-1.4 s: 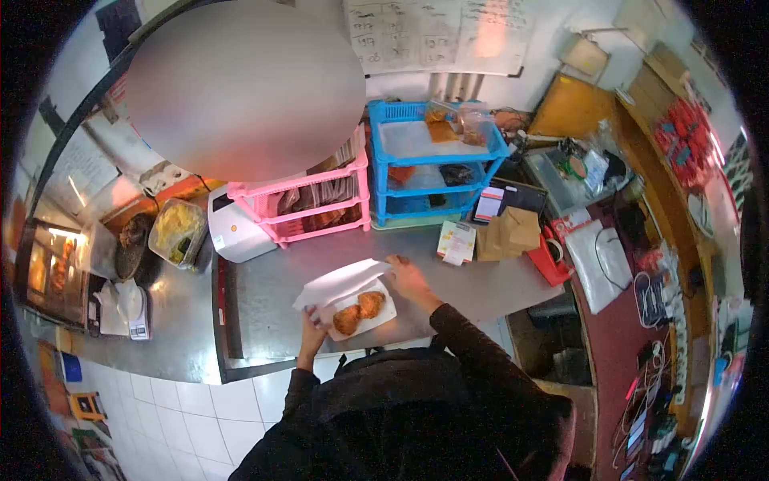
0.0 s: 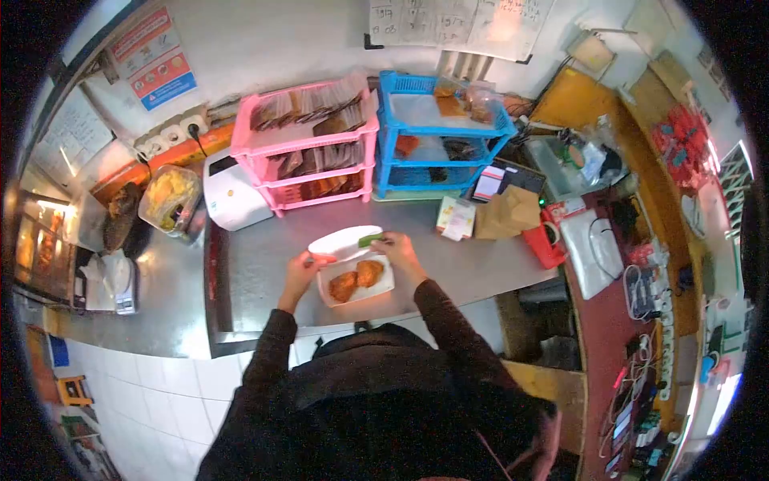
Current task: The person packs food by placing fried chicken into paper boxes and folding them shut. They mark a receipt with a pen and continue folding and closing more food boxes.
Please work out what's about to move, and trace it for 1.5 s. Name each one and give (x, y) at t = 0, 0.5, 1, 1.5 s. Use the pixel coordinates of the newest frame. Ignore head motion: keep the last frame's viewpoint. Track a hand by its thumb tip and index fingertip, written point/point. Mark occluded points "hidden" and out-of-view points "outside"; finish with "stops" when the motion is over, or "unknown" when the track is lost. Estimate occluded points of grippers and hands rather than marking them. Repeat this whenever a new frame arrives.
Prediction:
left hand: (325, 259)/(326, 254) (316, 255)/(313, 255) (322, 278)/(316, 267) (312, 279)/(310, 266)
right hand: (374, 243)/(374, 240) (375, 247)/(378, 236) (377, 278)/(375, 254) (373, 268)/(371, 250)

